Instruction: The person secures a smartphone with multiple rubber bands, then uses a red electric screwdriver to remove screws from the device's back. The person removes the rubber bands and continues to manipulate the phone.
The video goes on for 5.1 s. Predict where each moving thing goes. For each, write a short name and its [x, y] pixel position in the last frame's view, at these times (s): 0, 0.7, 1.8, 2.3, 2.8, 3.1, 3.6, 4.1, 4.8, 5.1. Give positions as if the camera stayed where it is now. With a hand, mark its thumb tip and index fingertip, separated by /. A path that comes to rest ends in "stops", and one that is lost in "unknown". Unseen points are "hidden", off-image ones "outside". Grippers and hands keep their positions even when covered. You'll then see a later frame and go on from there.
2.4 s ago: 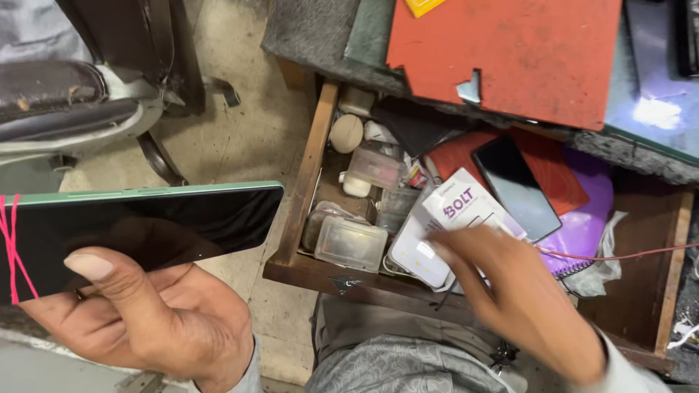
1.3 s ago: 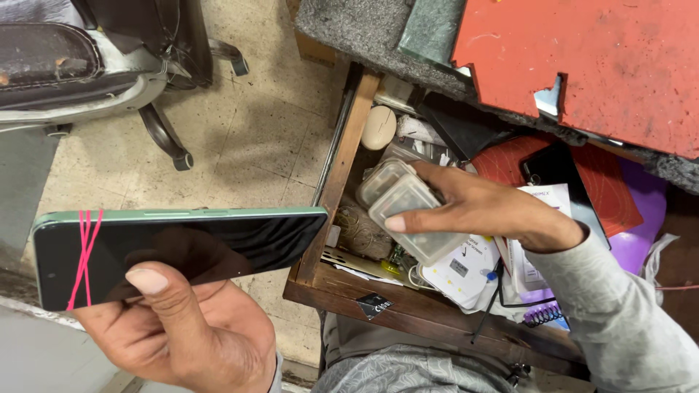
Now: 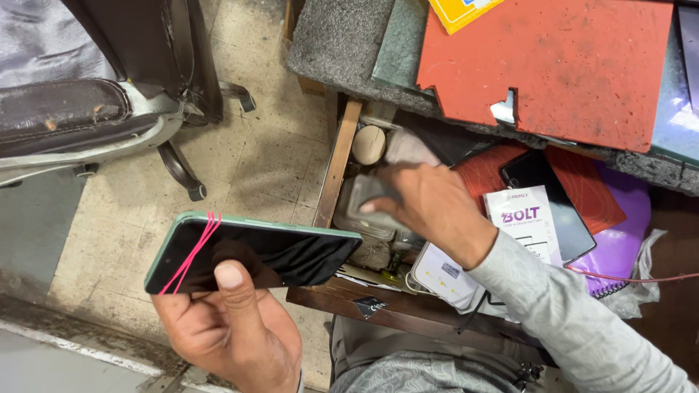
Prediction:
green-edged smartphone: [249, 254] [248, 256] [342, 205] [461, 179] [510, 190] [559, 215] [590, 229] [571, 246] [533, 222] [511, 218]
pink rubber band: [193, 252] [193, 253] [276, 143] [432, 100] [509, 134] [588, 182] [617, 185] [594, 185] [547, 182] [538, 188]
tan rubber band: hidden hidden [534, 130] [649, 80] outside outside outside outside [629, 176] [609, 171]
tan rubber band: hidden hidden [505, 136] [576, 59] stops
tangled tan rubber bands: hidden hidden [518, 132] [612, 68] [617, 58] stops
clear rounded plastic case: [355, 207] [369, 186] stops
flat white rounded box: [448, 275] [463, 230] [471, 259] stops
left hand: [232, 270]/[204, 255] [228, 271]/[202, 257] [288, 175]/[300, 155] [450, 152]/[454, 124] [519, 163]/[499, 127] [581, 205]/[554, 163] [596, 216]/[564, 154] [582, 210]/[531, 159] [555, 209]/[526, 179] [531, 216]/[505, 184]
right hand: [369, 216]/[388, 188] [375, 263]/[361, 244] [556, 157]/[549, 143] [657, 81]/[657, 64] outside outside outside outside [617, 211]/[647, 171] [572, 202]/[596, 180]

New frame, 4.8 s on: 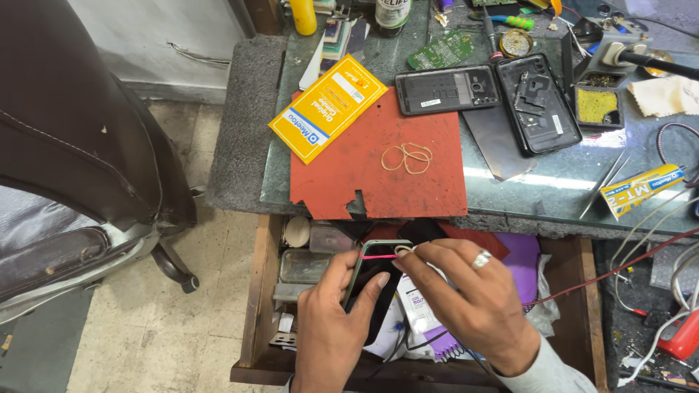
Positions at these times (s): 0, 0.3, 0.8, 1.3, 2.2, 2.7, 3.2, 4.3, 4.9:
green-edged smartphone: [375, 288] [363, 288] [353, 290] [320, 289] [314, 283] [315, 286] [316, 291] [362, 312] [304, 307]
pink rubber band: [379, 257] [369, 264] [363, 264] [359, 260] [353, 254] [349, 252] hidden [326, 273] [326, 273]
tan rubber band: [403, 251] [395, 248] [382, 244] hidden hidden hidden hidden [364, 287] [364, 279]
left hand: [384, 276]/[368, 256] [375, 283]/[357, 261] [355, 294]/[343, 279] [324, 284]/[316, 269] [319, 278]/[299, 250] [320, 283]/[304, 252] [320, 290]/[305, 255] [368, 320]/[353, 274] [296, 297]/[257, 270]
right hand: [410, 274]/[404, 249] [390, 270]/[388, 256] [381, 259]/[387, 247] [381, 279]/[365, 269] [378, 277]/[361, 262] [385, 273]/[361, 261] [383, 273]/[357, 258] [373, 278]/[364, 262] [430, 304]/[427, 306]

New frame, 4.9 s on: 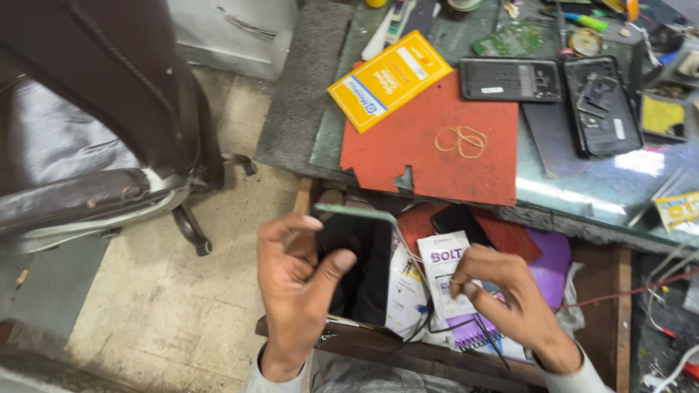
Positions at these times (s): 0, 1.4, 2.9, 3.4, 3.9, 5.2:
green-edged smartphone: [355, 265] [425, 260] [424, 104] [486, 277] [481, 209] [468, 225]
tan rubber band: [411, 251] [526, 250] [408, 175] [506, 262] [499, 218] [474, 224]
left hand: [349, 254]/[314, 223] [404, 268]/[409, 247] [332, 140]/[338, 117] [431, 255]/[438, 228] [412, 196]/[410, 164] [406, 225]/[415, 216]
right hand: [469, 289]/[464, 291] [572, 253]/[583, 255] [492, 288]/[510, 251] outside outside/[576, 361] [476, 267]/[598, 218]

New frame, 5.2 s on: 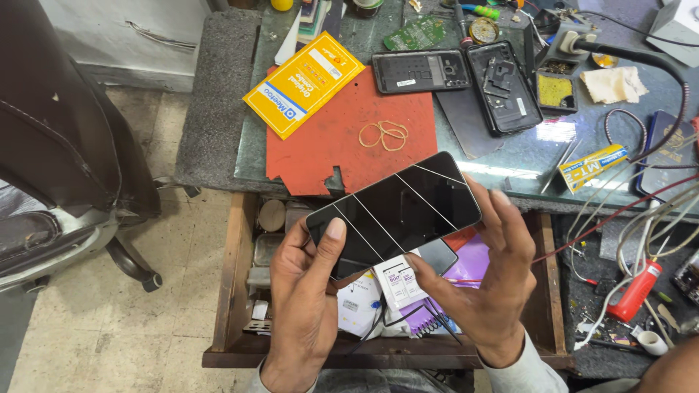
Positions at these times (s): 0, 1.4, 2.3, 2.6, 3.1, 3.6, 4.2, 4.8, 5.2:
green-edged smartphone: [393, 215] [334, 266] [357, 281] [364, 283] [363, 278] [362, 277] [371, 277] [361, 262] [240, 209]
tan rubber band: [399, 213] [341, 277] [365, 285] [369, 288] [367, 282] [366, 282] [368, 287] [360, 278] [249, 216]
tan rubber band: [371, 134] hidden [348, 216] [354, 217] [358, 215] [357, 215] [378, 219] [370, 238] [340, 227]
left hand: [333, 225]/[344, 214] [328, 248]/[331, 232] [359, 263]/[335, 232] [363, 263]/[342, 248] [361, 259]/[337, 229] [361, 260]/[340, 238] [376, 269]/[341, 207] [358, 240]/[344, 204] [202, 188]/[177, 163]
right hand: [406, 255]/[498, 190] [374, 164]/[370, 156] [370, 235]/[366, 220] [377, 235]/[376, 224] [386, 237]/[375, 221] [387, 239]/[366, 228] [401, 217]/[393, 201] [412, 284]/[399, 272] [535, 309]/[539, 285]

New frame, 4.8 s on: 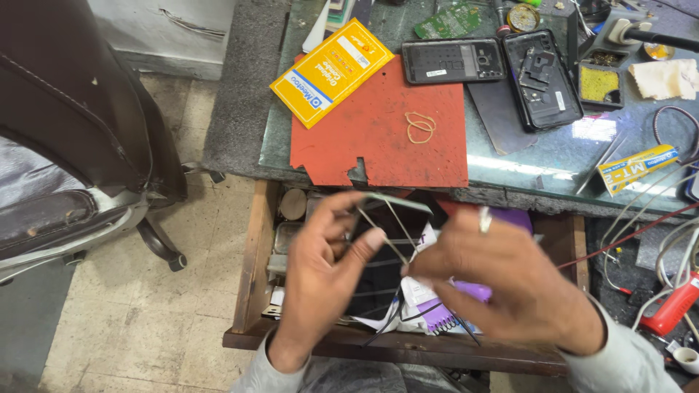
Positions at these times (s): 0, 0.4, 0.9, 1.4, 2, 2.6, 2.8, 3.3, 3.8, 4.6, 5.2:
green-edged smartphone: [382, 257] [264, 197] [403, 248] [417, 256] [416, 274] [410, 288] [348, 153] [381, 163] [442, 254] [422, 259] [393, 218]
tan rubber band: [380, 273] [272, 204] [409, 259] hidden hidden hidden hidden [378, 172] [396, 209] [422, 262] [396, 221]
tan rubber band: [393, 233] [365, 219] [400, 235] [478, 243] [548, 262] [463, 220] [409, 187] [399, 209] [537, 240] [481, 270] [423, 211]
left hand: [380, 234]/[367, 196] [228, 174]/[205, 149] [377, 242]/[359, 193] [388, 260]/[392, 243] [372, 269]/[391, 259] [343, 270]/[345, 256] [281, 182]/[271, 167] [343, 169]/[335, 163] [409, 258]/[402, 236] [370, 239]/[374, 224] [349, 229]/[348, 214]
right hand: [435, 283]/[421, 269] [564, 316]/[569, 292] [449, 273]/[483, 237] [537, 293]/[546, 251] [626, 237]/[637, 219] [559, 192]/[562, 175] [489, 255]/[481, 247] [487, 362]/[453, 355] [599, 225]/[596, 180] [533, 359]/[592, 302] [500, 296]/[527, 265]

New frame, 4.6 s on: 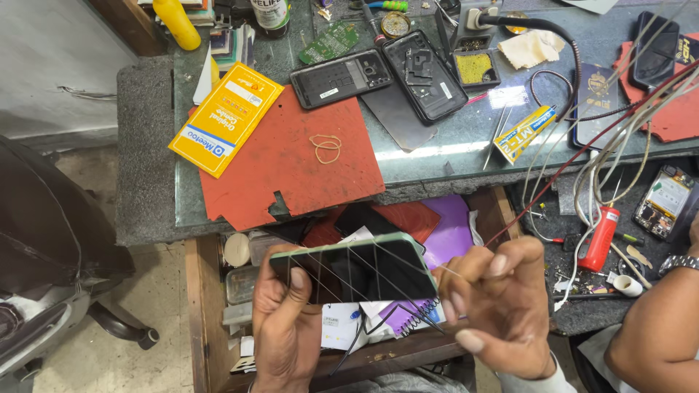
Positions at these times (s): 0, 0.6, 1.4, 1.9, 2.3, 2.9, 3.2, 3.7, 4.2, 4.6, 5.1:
green-edged smartphone: [355, 272] [320, 240] [372, 279] [378, 303] [377, 306] [368, 307] [287, 310] [173, 351] [222, 337] [306, 337] [299, 342]
pink rubber band: hidden hidden [281, 266] [281, 266] [281, 266] [281, 266] [281, 266] [281, 272] [280, 280] [289, 287] [341, 281]
tan rubber band: [355, 275] [323, 242] [355, 282] [381, 314] [383, 317] [374, 318] [300, 333] [187, 357] [230, 345] [308, 349] [302, 355]
tan rubber band: [404, 267] [345, 226] [357, 266] [367, 297] [365, 299] [355, 295] [288, 309] [183, 331] [227, 306] [316, 315] [313, 323]
left hand: [298, 269]/[301, 251] [277, 263]/[276, 249] [363, 305]/[351, 275] [380, 299]/[367, 274] [379, 302]/[369, 281] [373, 298]/[361, 280] [286, 297]/[274, 291] [161, 343]/[157, 344] [217, 319]/[216, 301] [316, 329]/[304, 277] [310, 335]/[301, 308]
right hand: [466, 338]/[499, 269] [429, 286]/[441, 252] [401, 286]/[401, 260] [407, 290]/[407, 265] [408, 293]/[407, 271] [399, 287]/[396, 269] [365, 261]/[357, 252] [289, 279]/[279, 270] [290, 274]/[279, 269] [313, 290]/[301, 273] [392, 246]/[382, 230]

